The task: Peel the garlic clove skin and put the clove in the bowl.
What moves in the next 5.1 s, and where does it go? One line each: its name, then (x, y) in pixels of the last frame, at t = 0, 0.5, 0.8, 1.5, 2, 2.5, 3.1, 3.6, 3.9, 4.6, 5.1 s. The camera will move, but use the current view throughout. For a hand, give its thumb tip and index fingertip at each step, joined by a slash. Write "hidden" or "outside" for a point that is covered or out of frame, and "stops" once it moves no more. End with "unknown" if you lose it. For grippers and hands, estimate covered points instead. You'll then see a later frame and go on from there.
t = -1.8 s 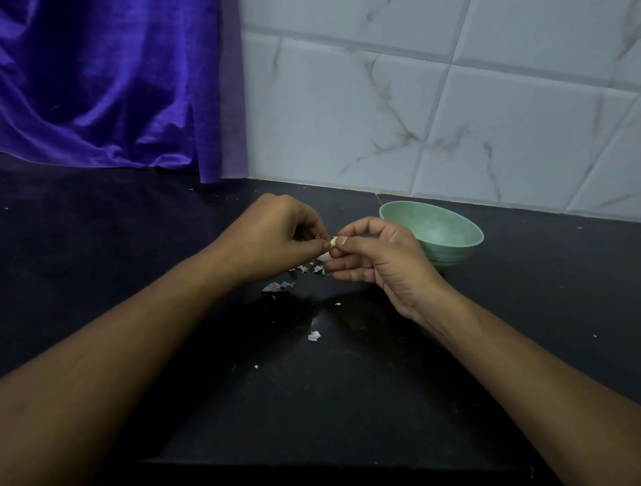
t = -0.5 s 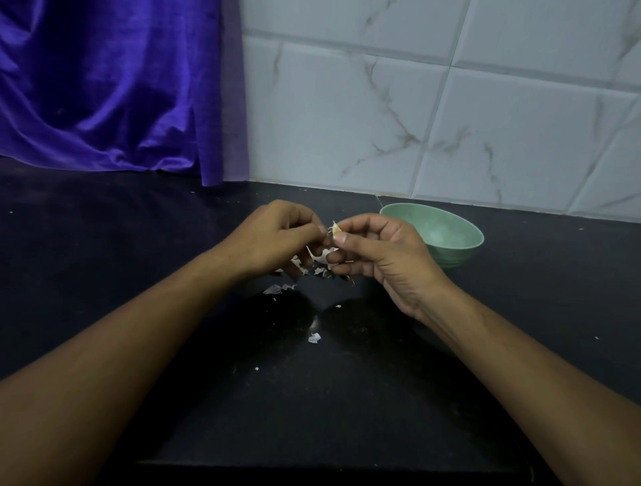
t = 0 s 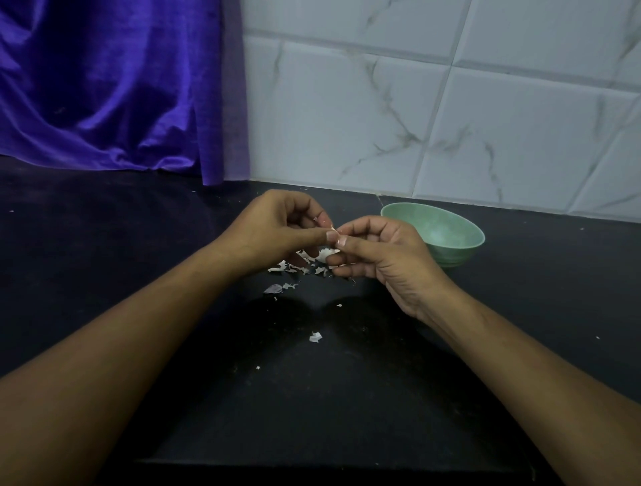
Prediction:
small garlic clove: (335, 233) (335, 235) (336, 235) (350, 223) (336, 234) (335, 235) (334, 239) (336, 234) (334, 236) (344, 223) (349, 220)
left hand: (334, 236)/(325, 231) (331, 237)/(324, 237) (330, 237)/(324, 239) (319, 242)/(311, 240) (332, 237)/(328, 232) (337, 241)/(327, 234) (328, 244)/(321, 238) (330, 237)/(324, 235) (328, 236)/(325, 234) (325, 247)/(317, 242) (321, 244)/(328, 241)
right hand: (338, 242)/(337, 237) (337, 244)/(339, 236) (335, 246)/(332, 239) (347, 230)/(350, 226) (339, 237)/(339, 234) (339, 242)/(341, 236) (339, 243)/(342, 240) (337, 239)/(341, 237) (336, 245)/(337, 237) (345, 229)/(340, 218) (350, 225)/(345, 215)

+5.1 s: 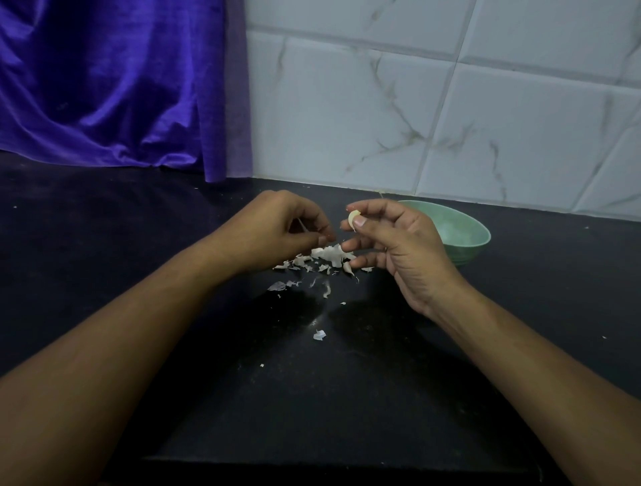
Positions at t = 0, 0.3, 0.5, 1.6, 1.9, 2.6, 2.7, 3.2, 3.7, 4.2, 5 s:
small garlic clove: (354, 217) (350, 221) (347, 225) (344, 224) (343, 224) (341, 239) (341, 240) (344, 235) (342, 228) (344, 231) (347, 221)
left hand: (325, 241)/(332, 239) (332, 242)/(314, 235) (338, 220)/(317, 239) (341, 227)/(331, 229) (341, 237)/(334, 228) (339, 245)/(338, 239) (337, 245)/(336, 240) (338, 242)/(340, 235) (339, 230)/(346, 219) (341, 233)/(349, 223) (346, 226)/(353, 216)
right hand: (355, 223)/(349, 212) (351, 225)/(348, 217) (347, 233)/(345, 222) (348, 233)/(346, 225) (348, 230)/(345, 227) (352, 243)/(347, 244) (351, 245)/(348, 246) (352, 242)/(348, 243) (348, 229)/(346, 234) (352, 237)/(350, 239) (356, 231)/(353, 234)

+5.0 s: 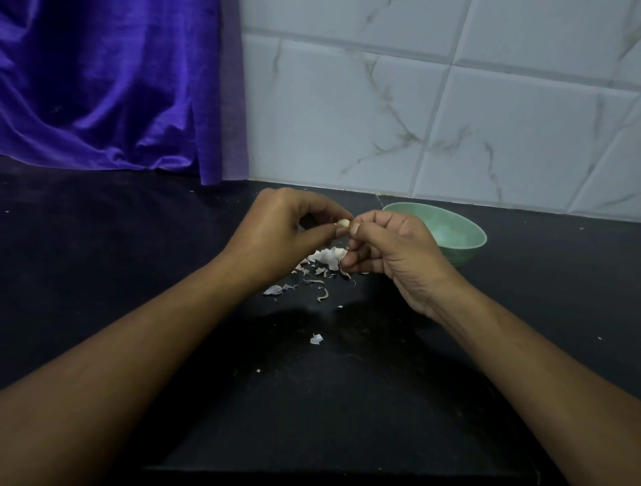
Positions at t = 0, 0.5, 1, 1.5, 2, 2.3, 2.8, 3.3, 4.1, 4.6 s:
small garlic clove: (344, 223) (332, 200) (335, 211) (343, 224) (344, 224) (346, 218) (354, 214) (345, 224) (343, 232) (348, 215)
left hand: (342, 229)/(349, 219) (326, 203)/(335, 196) (330, 217)/(334, 207) (338, 230)/(333, 228) (339, 227)/(332, 226) (333, 221)/(331, 224) (333, 230)/(324, 226) (337, 224)/(335, 220) (335, 230)/(330, 231) (337, 227)/(335, 230)
right hand: (352, 234)/(349, 237) (342, 239)/(338, 242) (347, 230)/(345, 231) (352, 227)/(349, 227) (347, 232)/(349, 223) (352, 224)/(355, 219) (358, 219)/(360, 211) (347, 231)/(351, 223) (347, 237)/(349, 230) (350, 225)/(345, 209)

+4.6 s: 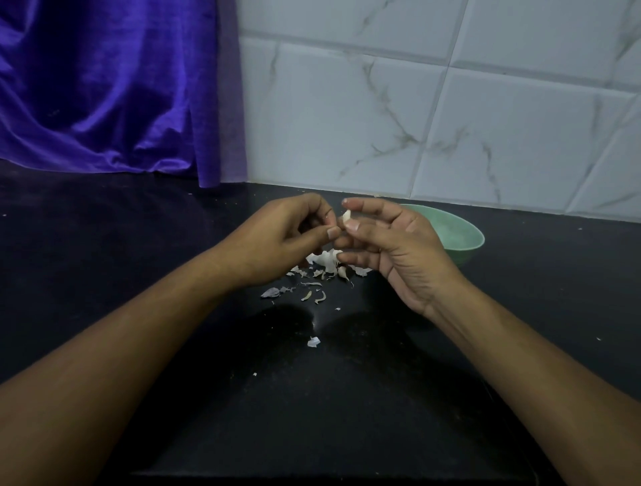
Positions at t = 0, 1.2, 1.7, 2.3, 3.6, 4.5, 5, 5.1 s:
small garlic clove: (346, 217) (343, 227) (342, 222) hidden (337, 229) stops
left hand: (334, 230)/(332, 232) (334, 226)/(335, 229) (333, 223)/(332, 228) (341, 218)/(330, 226) (324, 232)/(322, 234) (333, 224)/(328, 228) (328, 226)/(329, 231) (328, 226)/(329, 230)
right hand: (347, 227)/(342, 211) (341, 240)/(349, 229) (342, 233)/(345, 226) (341, 237)/(341, 227) (341, 236)/(338, 231) (344, 234)/(341, 230) (345, 229)/(341, 230) (345, 228)/(341, 230)

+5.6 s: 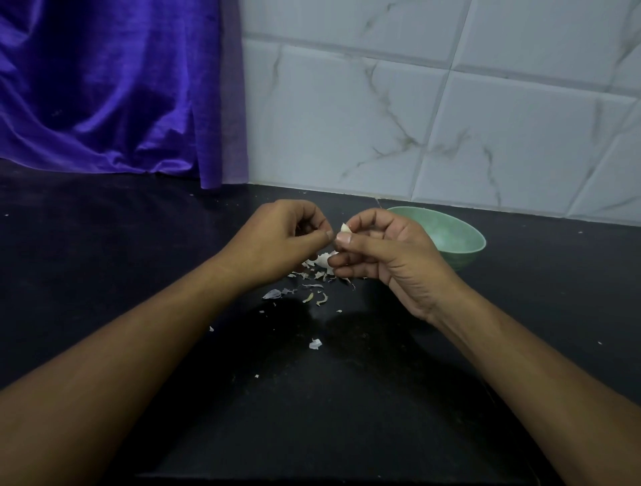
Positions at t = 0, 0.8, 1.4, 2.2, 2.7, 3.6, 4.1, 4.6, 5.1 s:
small garlic clove: (346, 228) (402, 195) hidden hidden hidden hidden hidden hidden hidden
curved garlic clove: (345, 275) (345, 275) (345, 275) (342, 272) (339, 267) (332, 240) (335, 243) (332, 250) (339, 250)
left hand: (329, 231)/(328, 239) (333, 251)/(324, 243) (334, 242)/(320, 243) (326, 249)/(327, 241) (328, 247)/(308, 255) (334, 243)/(329, 241) (335, 245)/(331, 241) (334, 252)/(333, 246) (336, 251)/(340, 245)
right hand: (341, 242)/(346, 232) (390, 203)/(407, 195) (419, 190)/(415, 200) (329, 277)/(338, 269) (343, 269)/(341, 265) (341, 244)/(346, 250) (339, 252)/(337, 255) (342, 256)/(336, 260) (348, 255)/(346, 260)

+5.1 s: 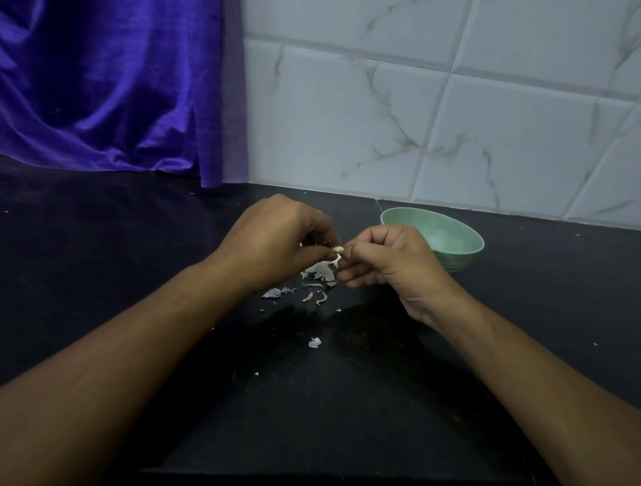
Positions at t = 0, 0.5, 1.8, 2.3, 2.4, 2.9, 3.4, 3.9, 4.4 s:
curved garlic clove: (339, 250) (346, 230) (335, 226) (336, 242) (336, 244) (338, 240) (337, 241) (336, 239) (339, 236)
left hand: (335, 250)/(340, 244) (343, 237)/(343, 229) (332, 224)/(335, 221) (335, 240)/(331, 235) (336, 242)/(332, 236) (336, 235)/(333, 231) (336, 238)/(333, 233) (335, 234)/(334, 229) (342, 231)/(339, 224)
right hand: (347, 255)/(345, 259) (349, 243)/(343, 245) (342, 239)/(342, 237) (342, 245)/(340, 247) (343, 249)/(341, 251) (345, 245)/(343, 246) (343, 248)/(343, 249) (344, 245)/(342, 245) (348, 241)/(346, 243)

